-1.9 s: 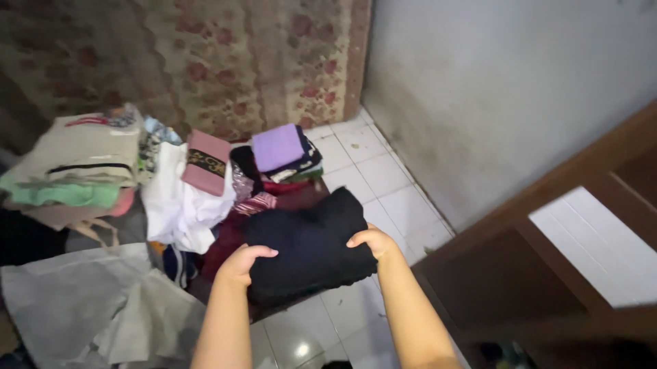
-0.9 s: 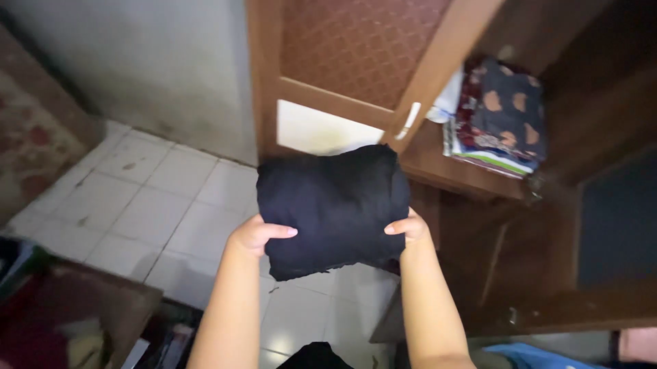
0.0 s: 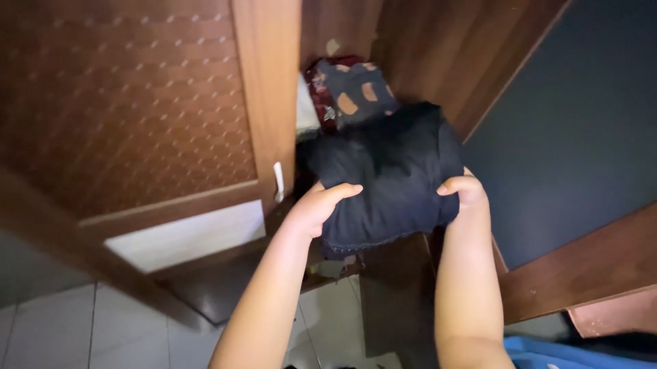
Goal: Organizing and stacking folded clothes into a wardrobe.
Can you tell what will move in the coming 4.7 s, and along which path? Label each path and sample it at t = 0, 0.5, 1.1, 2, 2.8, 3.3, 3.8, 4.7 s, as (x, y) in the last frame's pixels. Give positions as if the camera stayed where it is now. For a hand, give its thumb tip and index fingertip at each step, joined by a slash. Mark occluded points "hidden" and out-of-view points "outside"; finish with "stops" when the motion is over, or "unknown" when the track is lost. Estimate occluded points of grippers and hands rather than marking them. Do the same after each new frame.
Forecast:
folded black garment: (386, 178) (403, 108) (385, 101) (389, 103) (386, 89) (386, 89) (386, 89) hidden
left hand: (357, 188)/(359, 173) (383, 109)/(370, 95) (366, 105)/(339, 94) (376, 97)/(367, 85) (335, 145)/(335, 131) (287, 209)/(279, 184) outside unknown
right hand: (452, 192)/(425, 141) (460, 103)/(439, 80) (428, 99)/(435, 72) (426, 83)/(426, 73) (411, 132)/(400, 125) (379, 165)/(364, 157) (245, 261)/(226, 254) outside

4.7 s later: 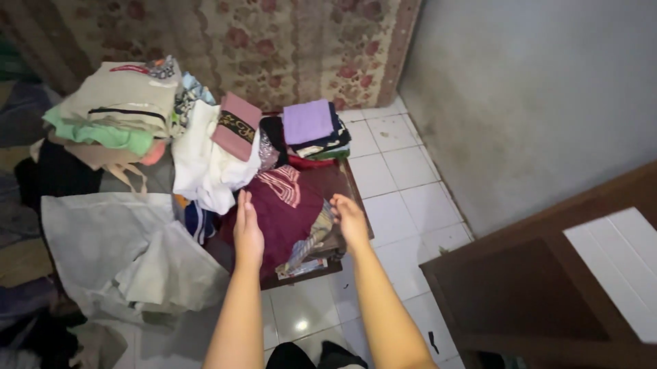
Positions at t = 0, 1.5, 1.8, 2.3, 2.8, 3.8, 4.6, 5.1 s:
maroon embroidered shirt: (281, 215) (343, 167) (337, 167) (319, 189) (318, 181) (311, 219) (345, 190) (343, 172)
left hand: (247, 204)/(244, 190) (259, 129)/(265, 126) (318, 107)/(325, 107) (316, 163)/(311, 143) (302, 132)/(282, 144) (331, 196)/(319, 157) (353, 188)/(336, 144) (331, 139)/(312, 109)
right hand: (340, 200)/(334, 196) (437, 107)/(435, 104) (391, 121)/(398, 101) (348, 155)/(353, 144) (399, 132)/(394, 120) (334, 197)/(337, 184) (403, 99)/(394, 101) (435, 91)/(423, 88)

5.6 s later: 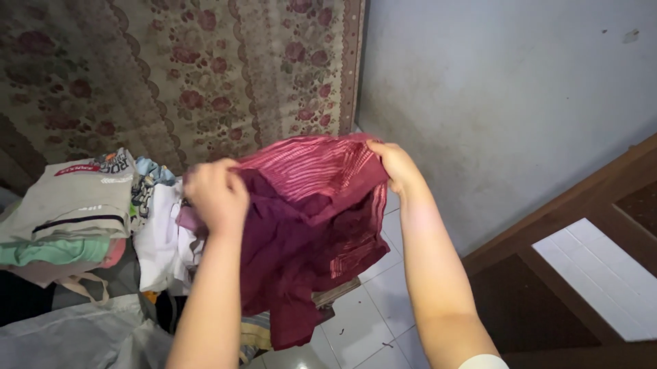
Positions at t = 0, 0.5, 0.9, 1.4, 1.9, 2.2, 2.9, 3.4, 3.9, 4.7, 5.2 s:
maroon embroidered shirt: (306, 220) (305, 217) (298, 229) (326, 200) (295, 209) (304, 235) (325, 215) (293, 198) (284, 210) (312, 202) (325, 194)
left hand: (233, 175)/(236, 167) (243, 183)/(236, 172) (216, 184)/(205, 176) (345, 230)/(324, 208) (252, 184)/(245, 190) (301, 184)/(292, 188) (342, 249)/(322, 215) (262, 172)/(257, 174) (239, 166)/(226, 172) (255, 184)/(248, 177) (231, 152)/(238, 137)
right hand: (369, 141)/(359, 148) (363, 180)/(356, 140) (368, 160)/(359, 161) (382, 91)/(355, 89) (400, 160)/(407, 161) (307, 203)/(305, 170) (332, 148)/(324, 142) (367, 142)/(355, 132) (367, 150)/(363, 140) (400, 132)/(404, 121) (400, 171)/(405, 159)

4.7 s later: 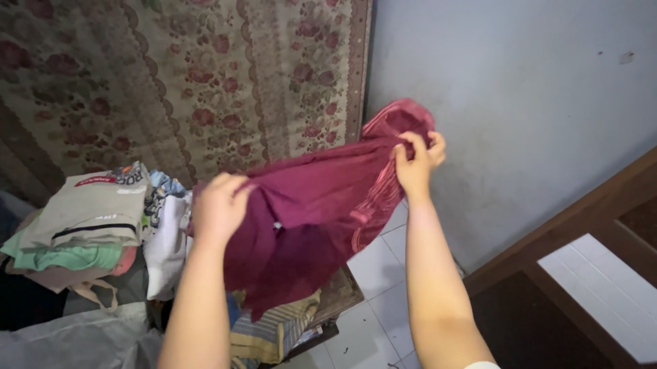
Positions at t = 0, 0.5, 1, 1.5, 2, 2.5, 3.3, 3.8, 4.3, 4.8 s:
maroon embroidered shirt: (313, 210) (326, 203) (375, 167) (356, 173) (352, 164) (384, 215) (336, 195) (316, 191) (229, 184) outside
left hand: (259, 191)/(253, 185) (238, 161)/(244, 147) (288, 143)/(297, 131) (268, 127)/(275, 120) (266, 117)/(273, 113) (349, 180)/(345, 166) (318, 156)/(337, 155) (296, 163)/(291, 134) (178, 177)/(152, 127) outside
right hand: (399, 144)/(403, 134) (400, 182)/(405, 170) (487, 159)/(496, 141) (444, 175)/(454, 166) (433, 165)/(439, 165) (413, 105)/(419, 112) (382, 182)/(377, 172) (360, 166)/(356, 157) (281, 150)/(267, 129) (63, 185)/(13, 165)

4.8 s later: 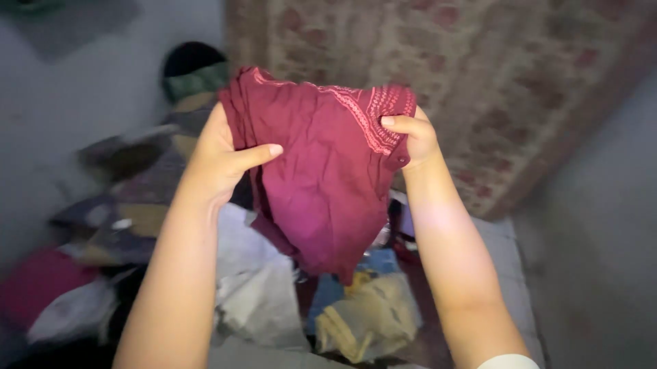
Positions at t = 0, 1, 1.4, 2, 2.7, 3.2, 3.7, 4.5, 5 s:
maroon embroidered shirt: (320, 172) (104, 203) (76, 168) (97, 212) (37, 208) outside outside outside outside
left hand: (276, 151)/(257, 90) (22, 190)/outside outside (33, 207)/outside (26, 276)/(39, 276) outside outside outside outside
right hand: (388, 121)/(372, 97) (117, 147)/(109, 132) (109, 132)/(111, 110) (102, 172)/(67, 149) (31, 181)/(23, 168) outside outside outside outside

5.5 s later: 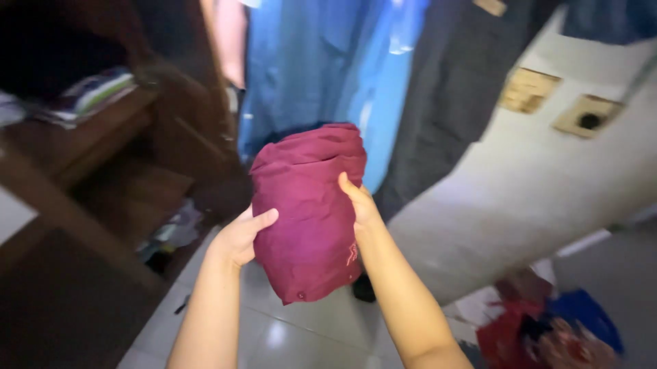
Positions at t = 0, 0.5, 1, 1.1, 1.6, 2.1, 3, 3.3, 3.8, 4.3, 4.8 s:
maroon embroidered shirt: (308, 212) (187, 180) (157, 157) (153, 151) (124, 110) (61, 64) (62, 76) (45, 78) (22, 95) (26, 90) outside
left hand: (276, 212)/(272, 182) (164, 184)/(164, 171) (141, 187)/(124, 160) (149, 182)/(125, 159) (121, 130)/(125, 132) (82, 101)/(51, 84) (50, 83)/(23, 88) (38, 81)/outside (23, 95)/(2, 91) (52, 97)/outside (33, 66)/(2, 56)
right hand: (344, 174)/(330, 159) (235, 174)/(217, 168) (191, 157)/(178, 147) (185, 151)/(172, 144) (154, 107)/(144, 105) (107, 65)/(95, 59) (109, 72)/(101, 57) (48, 67)/(47, 56) (32, 90)/(23, 76) (40, 87)/(28, 74) (56, 67)/(50, 57)

